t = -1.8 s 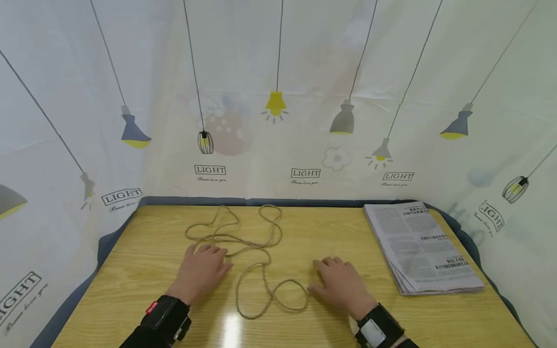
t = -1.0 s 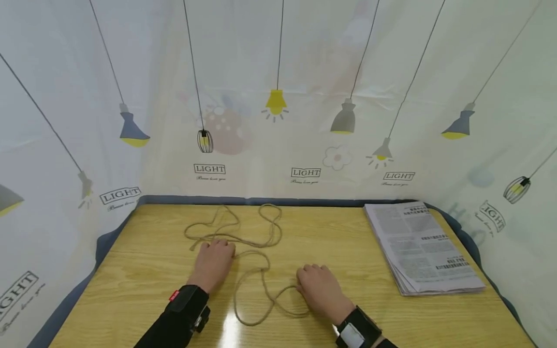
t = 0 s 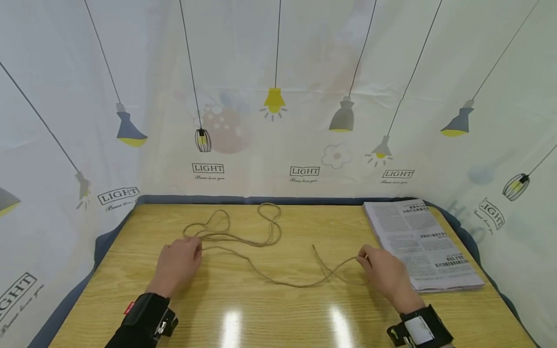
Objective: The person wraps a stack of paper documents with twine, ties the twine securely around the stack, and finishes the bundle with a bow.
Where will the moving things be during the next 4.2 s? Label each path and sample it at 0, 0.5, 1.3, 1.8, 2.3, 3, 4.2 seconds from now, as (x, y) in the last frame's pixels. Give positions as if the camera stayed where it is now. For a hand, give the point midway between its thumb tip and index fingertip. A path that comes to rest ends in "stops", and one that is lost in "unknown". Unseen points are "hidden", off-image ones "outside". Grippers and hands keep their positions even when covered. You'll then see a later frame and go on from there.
brown twine: (247, 243) (248, 243) (247, 243) (247, 243) (246, 241) (259, 257) (259, 264)
left hand: (206, 249) (253, 257) (254, 256) (258, 264) (277, 275) (262, 249) (194, 254)
right hand: (355, 255) (344, 255) (356, 254) (386, 245) (350, 260) (311, 290) (352, 272)

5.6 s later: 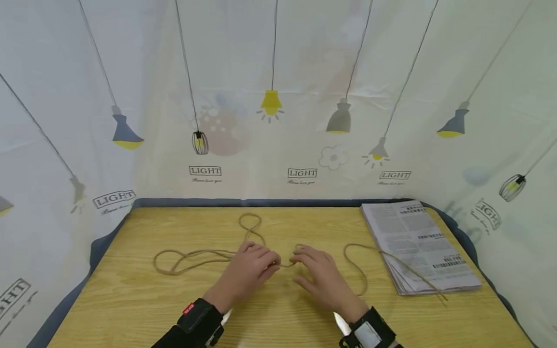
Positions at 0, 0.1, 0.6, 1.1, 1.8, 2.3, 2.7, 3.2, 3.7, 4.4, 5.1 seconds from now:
brown twine: (252, 254) (251, 254) (258, 242) (259, 268) (257, 272) (255, 273) (258, 273) (260, 253) (269, 247) (268, 251) (270, 253)
left hand: (279, 263) (279, 262) (227, 243) (242, 251) (168, 249) (221, 244) (241, 253) (196, 251) (190, 252) (215, 266) (207, 263)
right hand: (294, 265) (294, 267) (333, 249) (333, 254) (344, 250) (341, 252) (344, 253) (343, 254) (362, 247) (351, 259) unknown

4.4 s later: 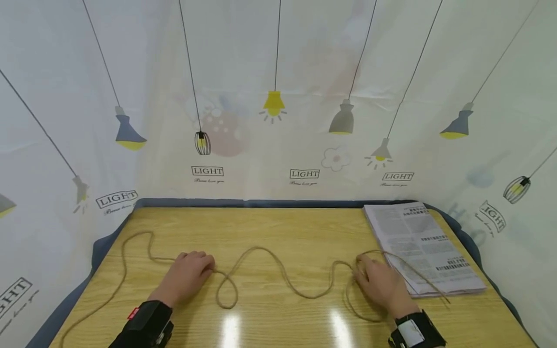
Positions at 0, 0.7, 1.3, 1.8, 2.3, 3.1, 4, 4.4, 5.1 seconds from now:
brown twine: (270, 252) (272, 254) (273, 255) (273, 249) (271, 263) (274, 270) (273, 284) stops
left hand: (217, 267) (209, 263) (221, 266) (205, 239) (179, 238) (222, 258) (214, 285) (214, 287) (212, 282)

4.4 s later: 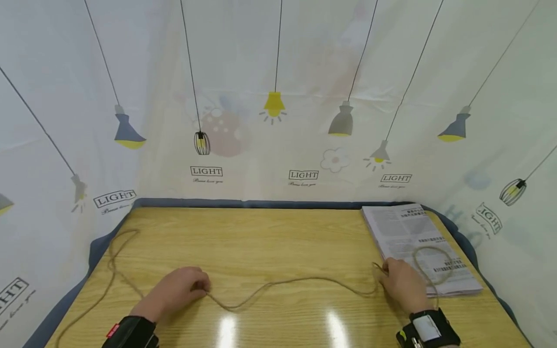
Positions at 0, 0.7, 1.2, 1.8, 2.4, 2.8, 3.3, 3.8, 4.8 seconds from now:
brown twine: (272, 283) (271, 281) (271, 281) (276, 287) (275, 291) (271, 300) (272, 290) (271, 295) (279, 315)
left hand: (213, 287) (210, 283) (208, 281) (211, 281) (212, 282) (188, 289) (199, 275) (225, 279) (206, 289)
right hand: (378, 271) (412, 264) (431, 282) (403, 273) (333, 280) (356, 285) (358, 284) (331, 293) (394, 294)

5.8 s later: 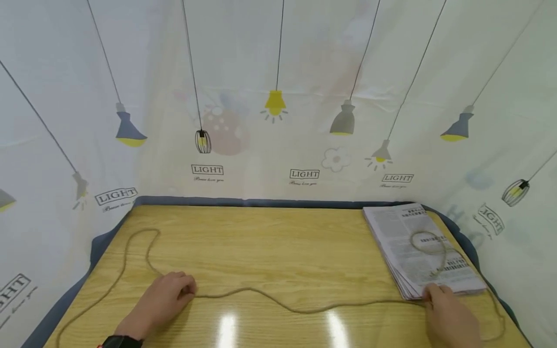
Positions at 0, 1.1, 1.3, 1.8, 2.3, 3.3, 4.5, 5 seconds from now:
brown twine: (284, 306) (276, 300) (277, 300) (276, 303) (276, 317) (277, 315) (276, 305) (277, 302)
left hand: (200, 289) (174, 295) (170, 296) (168, 298) (181, 296) (177, 299) (168, 298) (170, 301)
right hand: (406, 294) (370, 294) (374, 294) (380, 296) (375, 299) (382, 302) stops

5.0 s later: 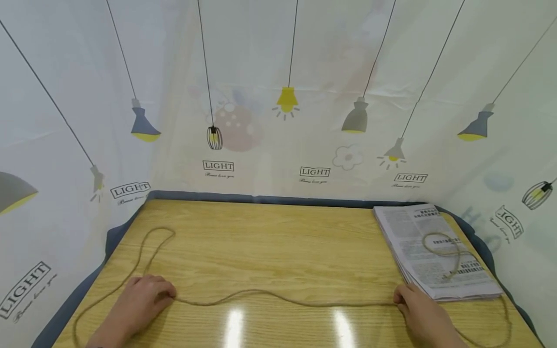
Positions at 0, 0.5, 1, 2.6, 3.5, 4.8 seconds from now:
stack of printed papers: (433, 251) (433, 251) (433, 251) (433, 251) (426, 250) (403, 245)
left hand: (181, 293) (177, 292) (186, 283) (396, 278) (387, 268) (375, 244)
right hand: (391, 299) (395, 301) (389, 293) (455, 267) (452, 271) (426, 257)

